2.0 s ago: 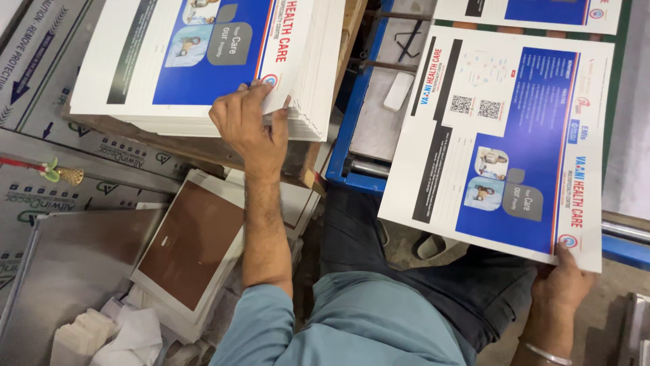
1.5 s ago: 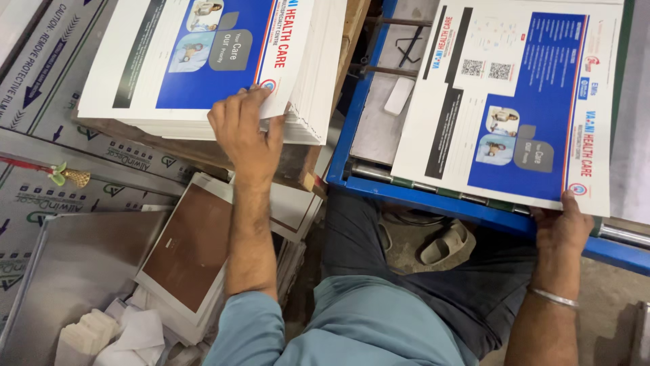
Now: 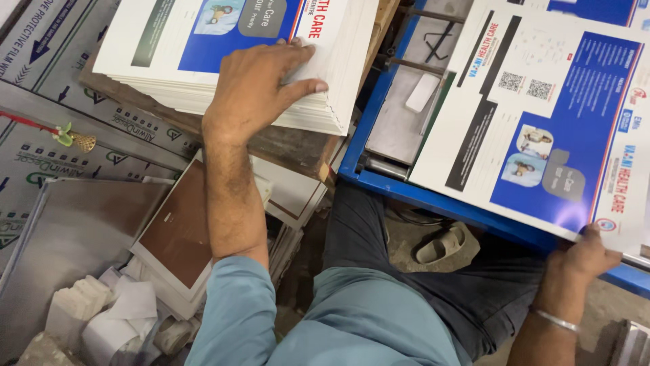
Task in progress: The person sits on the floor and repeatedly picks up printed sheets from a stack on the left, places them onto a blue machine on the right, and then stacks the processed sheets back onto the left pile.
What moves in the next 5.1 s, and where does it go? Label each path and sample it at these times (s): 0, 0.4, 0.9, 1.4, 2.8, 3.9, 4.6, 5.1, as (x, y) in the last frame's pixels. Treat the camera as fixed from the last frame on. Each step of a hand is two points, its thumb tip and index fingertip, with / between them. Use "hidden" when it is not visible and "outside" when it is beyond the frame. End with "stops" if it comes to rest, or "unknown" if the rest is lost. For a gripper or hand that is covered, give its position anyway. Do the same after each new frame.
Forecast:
printed health care sheet: (541, 120) (521, 160) (528, 143) (539, 102) (581, 8) hidden hidden hidden
printed health care sheet: (223, 25) (227, 24) (230, 24) (232, 23) (551, 115) (541, 110) (582, 61) (582, 61)
printed health care sheet: hidden hidden hidden hidden (219, 26) (224, 21) (213, 14) (399, 58)
left hand: (326, 88)/(310, 51) (317, 104)/(301, 65) (314, 101)/(302, 72) (300, 110)/(300, 75) (298, 85)/(292, 61) (302, 101)/(294, 73) (251, 44)/(251, 31) (430, 220)/(434, 171)
right hand: (592, 221)/(608, 206) (560, 271)/(577, 258) (574, 243)/(590, 232) (575, 218)/(565, 211) (594, 208)/(612, 198) (577, 211)/(588, 202) (539, 201)/(530, 192) (492, 164)/(493, 145)

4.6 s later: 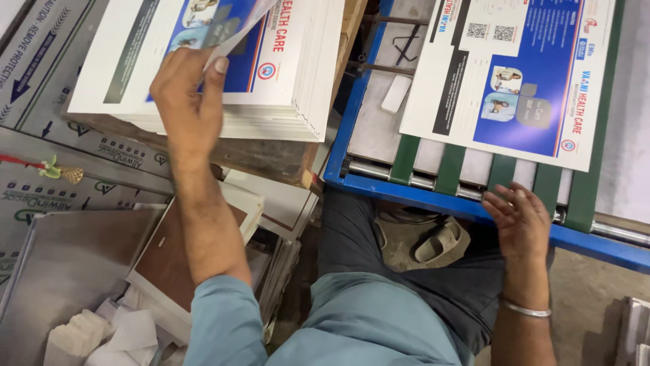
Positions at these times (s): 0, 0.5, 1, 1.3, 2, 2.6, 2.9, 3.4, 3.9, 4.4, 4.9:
printed health care sheet: (183, 43) (346, 73) (507, 101) (493, 122) (497, 106) (506, 61) (506, 61) (506, 61) (506, 61) (506, 61) hidden
printed health care sheet: (266, 56) (266, 56) (188, 48) (196, 46) (193, 50) (188, 52) (218, 58) (395, 88) (514, 109) (496, 142) (506, 101)
printed health care sheet: hidden hidden hidden hidden hidden hidden hidden (180, 43) (193, 48) (197, 42) (193, 46)
left hand: (220, 69)/(219, 57) (410, 221)/(409, 173) (275, 115)/(264, 83) (279, 115)/(268, 84) (272, 116)/(264, 95) (255, 121)/(251, 90) (290, 123)/(290, 91) (348, 185)/(339, 138) (268, 112)/(261, 80) (266, 107)/(258, 89) (265, 112)/(259, 93)
right hand: (519, 191)/(511, 183) (467, 161)/(467, 142) (576, 189)/(593, 180) (563, 222)/(576, 210) (567, 200)/(580, 187) (518, 208)/(516, 202) (460, 184)/(449, 164) (498, 163)/(512, 140) (572, 197)/(587, 187) (550, 243)/(564, 229) (563, 187)/(573, 180)

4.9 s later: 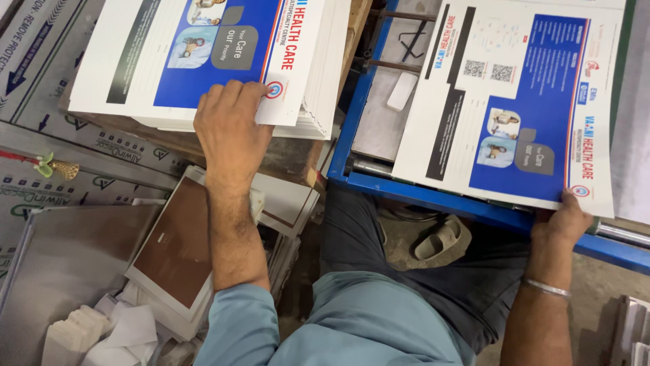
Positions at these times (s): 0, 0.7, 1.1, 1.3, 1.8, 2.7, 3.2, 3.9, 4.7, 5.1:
printed health care sheet: (516, 102) (537, 61) (537, 61) (537, 61) (537, 61) hidden hidden hidden hidden hidden
printed health care sheet: (198, 43) (216, 51) (360, 68) (467, 74) (509, 123) (514, 107) (531, 74) stops
printed health care sheet: hidden hidden (173, 45) (173, 45) (200, 46) (198, 50) (182, 53) (429, 89) (508, 141) (502, 137)
left hand: (270, 110)/(265, 91) (277, 103)/(287, 72) (399, 199)/(397, 147) (302, 124)/(287, 81) (276, 116)/(268, 86) (266, 113)/(262, 92) (234, 103)/(243, 72) (399, 247)/(399, 200) (293, 134)/(277, 101) (259, 113)/(256, 92)
right hand: (569, 189)/(579, 182) (482, 177)/(471, 160) (483, 153)/(490, 131) (552, 165)/(570, 148) (571, 223)/(586, 212) (568, 197)/(578, 186) (525, 194)/(520, 186) (540, 182)/(552, 159) (576, 247)/(593, 232) (571, 243)/(582, 230)

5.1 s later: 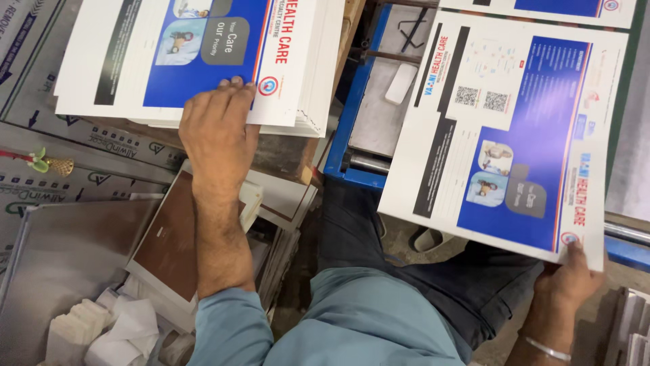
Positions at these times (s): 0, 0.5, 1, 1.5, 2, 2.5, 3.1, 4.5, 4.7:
printed health care sheet: (506, 132) (514, 93) (539, 61) (539, 61) (539, 61) (539, 61) hidden hidden hidden
printed health care sheet: (188, 46) (188, 47) (211, 50) (422, 77) (524, 108) (503, 144) (515, 104) (597, 43) (597, 43)
printed health care sheet: hidden hidden hidden (168, 41) (177, 43) (178, 43) (183, 35) (458, 66) (521, 89)
left hand: (253, 108)/(249, 87) (243, 101)/(245, 92) (287, 104)/(282, 82) (352, 170)/(337, 113) (274, 93)/(257, 70) (262, 98)/(248, 66) (253, 102)/(251, 83) (307, 125)/(280, 76) (275, 104)/(258, 67)
right hand: (573, 238)/(585, 225) (571, 196)/(567, 185) (499, 179)/(489, 159) (535, 151)/(546, 128) (593, 207)/(607, 191) (563, 252)/(576, 237) (575, 198)/(581, 191) (549, 170)/(561, 155) (591, 186)/(612, 177)

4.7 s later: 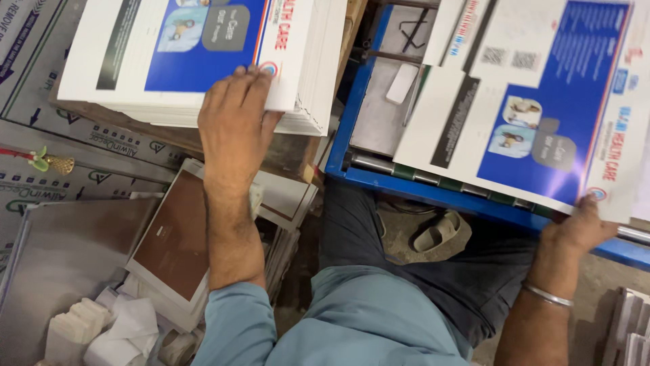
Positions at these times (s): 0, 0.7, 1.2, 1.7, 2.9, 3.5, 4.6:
printed health care sheet: (526, 97) (518, 144) (520, 106) (558, 40) (558, 40) (558, 40) hidden
printed health care sheet: (188, 39) (201, 38) (196, 43) (197, 37) (176, 37) (432, 95) (520, 69)
printed health care sheet: hidden hidden hidden hidden (268, 59) (268, 59) (202, 46)
left hand: (282, 108)/(267, 71) (274, 112)/(271, 84) (274, 109)/(270, 87) (272, 110)/(268, 89) (223, 83)/(218, 58) (364, 223)/(358, 171) (268, 128)/(270, 94)
right hand: (591, 193)/(612, 184) (560, 260)/(575, 245) (578, 197)/(589, 185) (544, 274)/(545, 281) (489, 230)/(492, 218) (540, 169)/(550, 150) (564, 177)/(558, 173)

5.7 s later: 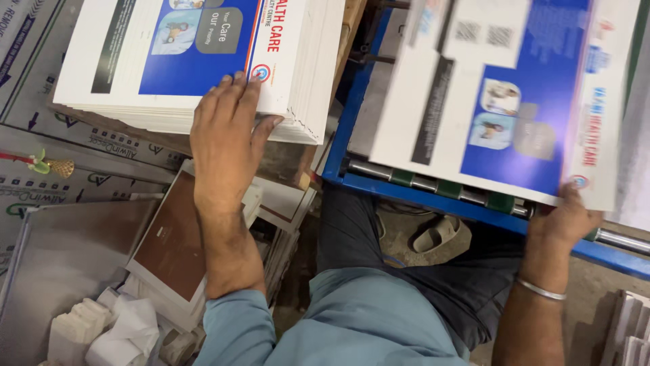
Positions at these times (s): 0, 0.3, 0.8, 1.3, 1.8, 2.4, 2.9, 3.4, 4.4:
printed health care sheet: (500, 81) (522, 113) (515, 132) (527, 91) (543, 54) (543, 54) (543, 54) (543, 54) hidden
printed health care sheet: (183, 39) (194, 45) (196, 42) (195, 45) (186, 42) (347, 63) (529, 101) (511, 144) (520, 75)
printed health care sheet: hidden hidden hidden hidden hidden (147, 40) (186, 42) (193, 45) (194, 47)
left hand: (276, 119)/(254, 78) (265, 123)/(260, 99) (262, 123)/(260, 99) (265, 125)/(262, 98) (254, 116)/(247, 92) (422, 223)/(424, 169) (267, 119)/(261, 91) (259, 118)/(258, 86) (248, 127)/(262, 95)
right hand: (571, 178)/(591, 163) (581, 217)/(602, 208) (570, 240)/(587, 229) (581, 193)/(580, 184) (540, 206)/(532, 199) (455, 161)/(454, 139) (594, 193)/(617, 188) (569, 249)/(582, 236) (563, 191)/(556, 188)

